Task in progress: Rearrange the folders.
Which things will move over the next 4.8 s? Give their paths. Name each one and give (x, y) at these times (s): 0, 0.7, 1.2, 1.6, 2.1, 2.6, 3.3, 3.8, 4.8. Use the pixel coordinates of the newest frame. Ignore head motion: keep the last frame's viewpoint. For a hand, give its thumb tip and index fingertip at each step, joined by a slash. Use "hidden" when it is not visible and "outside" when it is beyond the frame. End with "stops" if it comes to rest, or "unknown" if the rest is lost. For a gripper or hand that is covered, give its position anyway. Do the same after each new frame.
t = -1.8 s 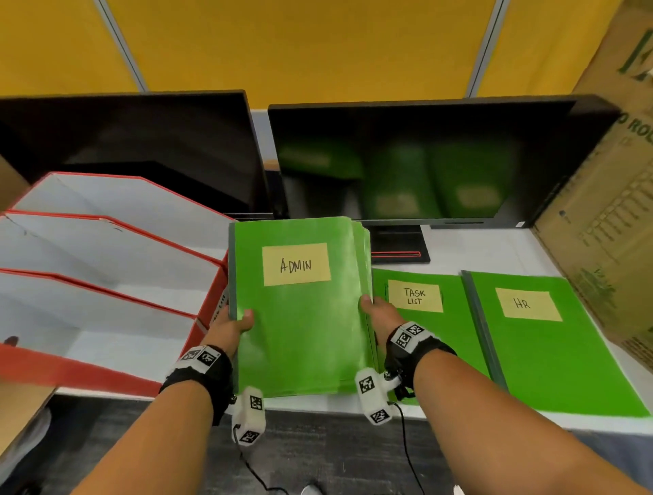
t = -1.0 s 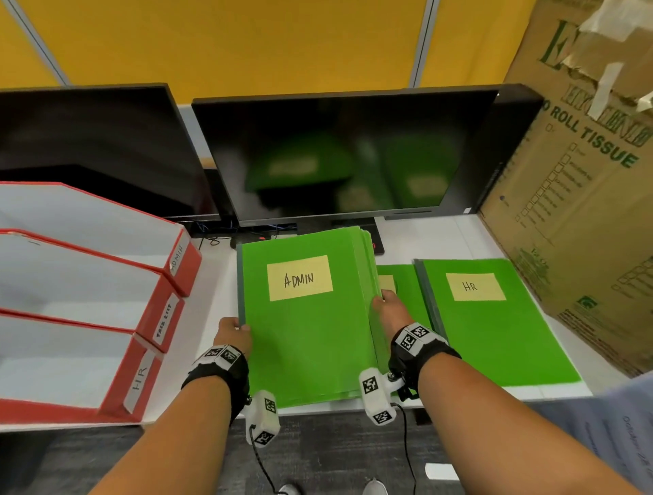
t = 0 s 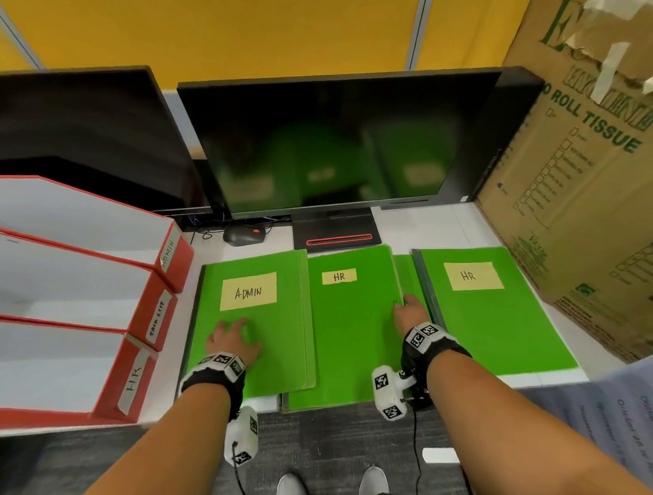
green HR folder: (352, 327) (381, 307) (356, 315) (355, 302) (362, 312) (422, 316) (487, 308) (497, 303) (498, 310)
green TASKLIST folder with yellow note: hidden hidden hidden hidden (288, 312) (361, 305) (437, 284) (417, 287) (380, 318)
left hand: (257, 346)/(243, 317) (274, 342)/(265, 318) (302, 305)/(300, 312) (283, 316)/(288, 316) (270, 303)/(264, 304) (294, 285)/(289, 286) (316, 285)/(307, 287) (304, 287)/(295, 287) (276, 308)/(271, 307)
right hand: (400, 309)/(404, 297) (449, 287)/(447, 273) (418, 290)/(415, 279) (409, 282)/(419, 271) (420, 310)/(434, 287) (488, 315)/(490, 307) (487, 301)/(491, 289) (459, 339)/(447, 300) (410, 309)/(417, 299)

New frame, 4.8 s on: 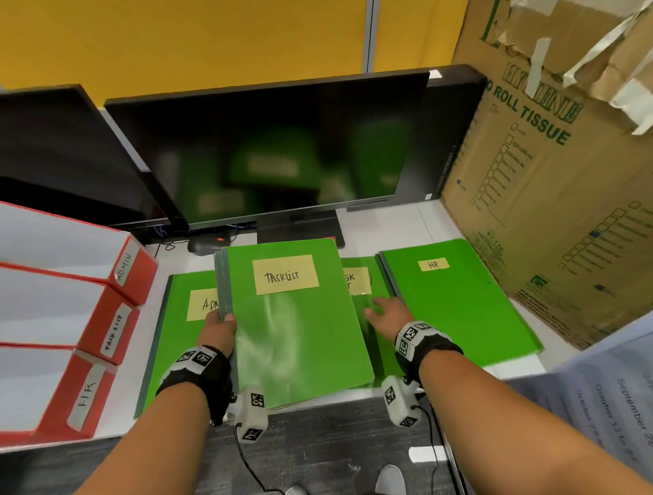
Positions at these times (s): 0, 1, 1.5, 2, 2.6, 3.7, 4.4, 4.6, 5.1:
green TASKLIST folder with yellow note: (294, 322) (233, 345) (269, 340) (276, 335) (245, 342) stops
red ADMIN folder: hidden (207, 336) (209, 315) (195, 310) (209, 314) (298, 302) (257, 336) (255, 354) (201, 323)
green HR folder with taped label: hidden hidden hidden hidden hidden (150, 323) (141, 310) (152, 317) (199, 319)
left hand: (230, 316)/(228, 315) (164, 335)/(162, 335) (131, 328)/(130, 329) (107, 331)/(107, 330) (119, 332)/(120, 330) (99, 334)/(88, 330) (77, 334)/(67, 330) (88, 336)/(80, 330) (142, 325)/(136, 318)
right hand: (364, 310)/(375, 299) (356, 321)/(359, 303) (350, 348)/(333, 328) (349, 360)/(328, 322) (315, 351)/(321, 328) (346, 308)/(343, 294) (289, 328)/(285, 315) (268, 337)/(279, 309) (273, 307)/(285, 301)

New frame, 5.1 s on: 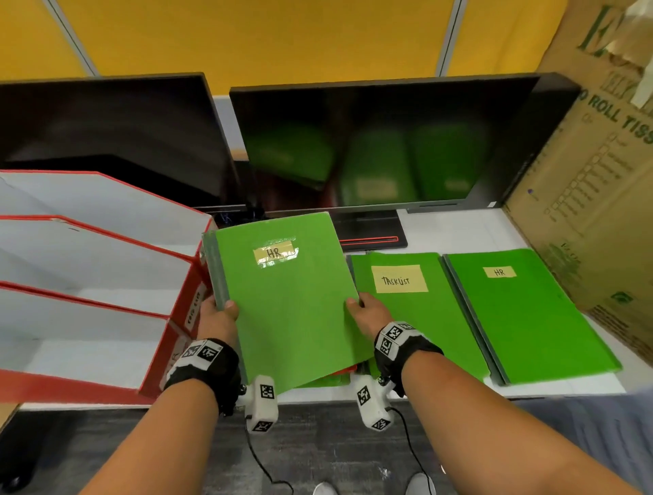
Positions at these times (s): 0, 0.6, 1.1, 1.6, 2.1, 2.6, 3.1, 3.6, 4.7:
green HR folder with taped label: (288, 301) (390, 304) (472, 308) (515, 312) (535, 318) stops
green TASK LIST folder with yellow note: hidden (348, 284) (439, 294) (457, 292) (438, 291) (426, 300) (437, 310) (419, 326) (431, 315)
green folder with handwritten TASK LIST: hidden hidden hidden hidden hidden hidden hidden (293, 308) (273, 288)
left hand: (231, 302)/(222, 295) (317, 294)/(315, 296) (349, 280)/(337, 279) (352, 280)/(338, 278) (333, 281)/(320, 279) (322, 289)/(312, 286) (328, 291)/(320, 295) (261, 300)/(256, 301) (207, 293)/(205, 293)
right hand: (351, 298)/(358, 294) (458, 310)/(460, 300) (539, 325)/(532, 305) (464, 350)/(468, 314) (465, 364)/(466, 317) (508, 364)/(492, 332) (436, 317)/(443, 297) (451, 333)/(448, 305) (433, 356)/(423, 315)

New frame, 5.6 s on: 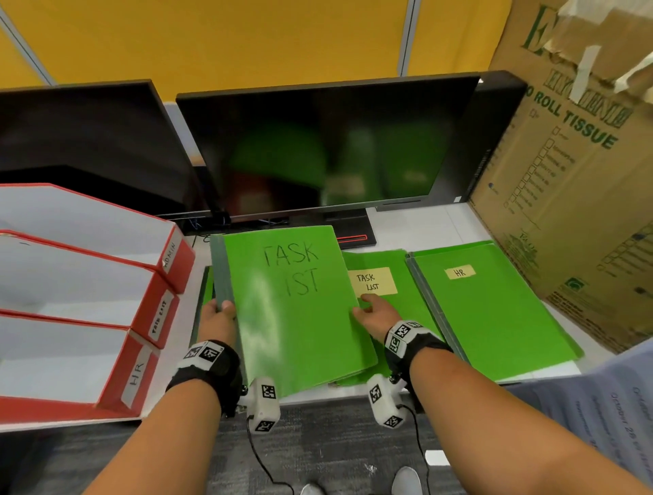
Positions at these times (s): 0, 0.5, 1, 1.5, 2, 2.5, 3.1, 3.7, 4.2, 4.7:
green folder with handwritten TASK LIST: (294, 309) (324, 306) (371, 310) (374, 314) (399, 286) stops
green HR folder with grey spine: hidden (242, 282) (246, 306) (229, 293) (266, 298) (336, 309) (413, 311) (456, 308) (489, 306) (492, 309)
bunch of green ADMIN folders: hidden hidden hidden hidden hidden hidden (333, 308) (355, 305) (362, 304) (346, 307)
left hand: (226, 303)/(225, 303) (240, 302)/(230, 301) (192, 303)/(187, 304) (164, 297)/(160, 293) (196, 297)/(190, 296) (278, 296)/(282, 295) (316, 296)/(306, 286) (333, 288)/(326, 281) (307, 287)/(298, 280) (279, 291)/(274, 293)
right hand: (355, 309)/(361, 296) (386, 316)/(388, 308) (428, 317)/(423, 304) (398, 354)/(377, 314) (384, 308)/(385, 309) (392, 315)/(402, 297) (492, 315)/(492, 299) (401, 334)/(402, 303) (453, 340)/(442, 311) (397, 312)/(408, 295)

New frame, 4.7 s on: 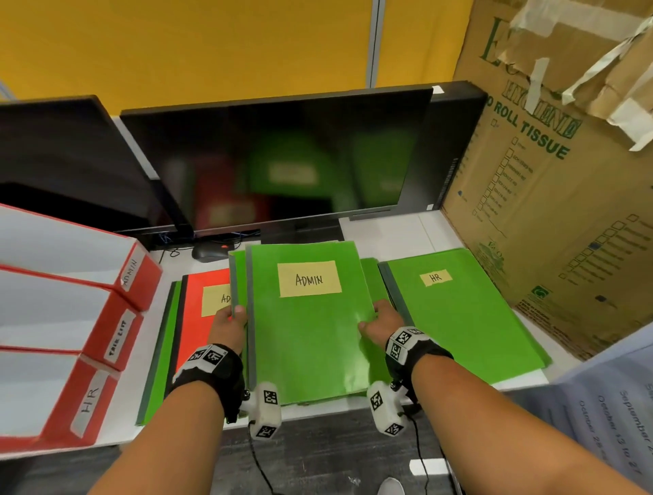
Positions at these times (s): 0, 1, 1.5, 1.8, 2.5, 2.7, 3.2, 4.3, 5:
red ADMIN folder: (199, 325) (199, 325) (199, 325) (217, 339) (193, 316) (169, 301) (196, 314) (230, 336) (216, 296)
bunch of green ADMIN folders: (311, 322) (262, 333) (282, 327) (299, 326) (286, 316) (278, 323) (275, 326) (206, 251) (183, 235)
left hand: (241, 308)/(238, 310) (177, 325)/(180, 328) (195, 345)/(197, 334) (180, 362)/(182, 344) (125, 334)/(126, 312) (81, 327)/(86, 301) (85, 335)/(95, 308) (154, 341)/(155, 330) (141, 328)/(124, 294)
right hand: (362, 325)/(375, 307) (323, 331)/(325, 313) (332, 318)/(342, 306) (347, 319)/(363, 307) (333, 310)/(341, 300) (327, 321)/(331, 310) (293, 324)/(302, 309) (252, 336)/(264, 320) (253, 293)/(256, 280)

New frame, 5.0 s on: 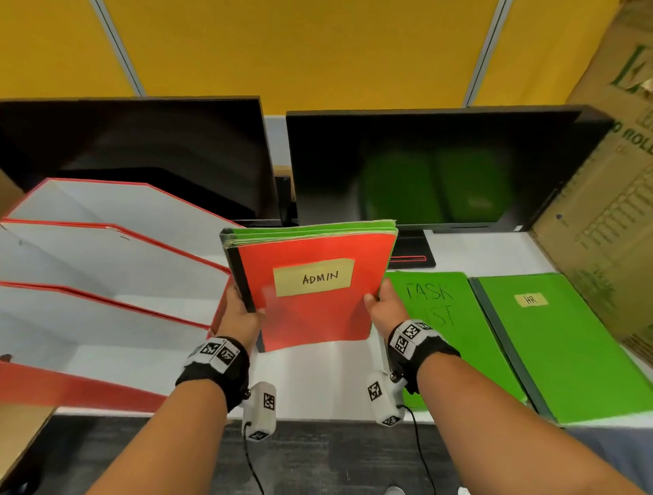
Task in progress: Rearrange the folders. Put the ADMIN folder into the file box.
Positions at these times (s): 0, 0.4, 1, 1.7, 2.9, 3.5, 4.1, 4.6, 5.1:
green ADMIN folder: hidden hidden (304, 330) (282, 295) hidden hidden hidden hidden hidden
red ADMIN folder: (314, 291) (332, 285) (385, 324) (359, 320) (372, 305) (367, 314) (325, 307) (310, 289) (311, 289)
bunch of green ADMIN folders: (311, 230) hidden hidden (292, 310) (292, 331) (291, 340) (322, 217) (300, 227) (297, 236)
left hand: (271, 312)/(253, 279) (286, 291)/(280, 288) (292, 328)/(277, 290) (301, 312)/(297, 320) (268, 316)/(267, 324) (274, 319)/(263, 320) (289, 299)/(273, 288) (267, 305)/(248, 276) (266, 312)/(255, 290)
right hand: (369, 293)/(368, 281) (391, 290)/(391, 287) (440, 323)/(435, 320) (407, 309)/(409, 304) (424, 303)/(419, 294) (419, 303)/(414, 297) (370, 301)/(379, 272) (356, 287)/(355, 262) (362, 294)/(354, 282)

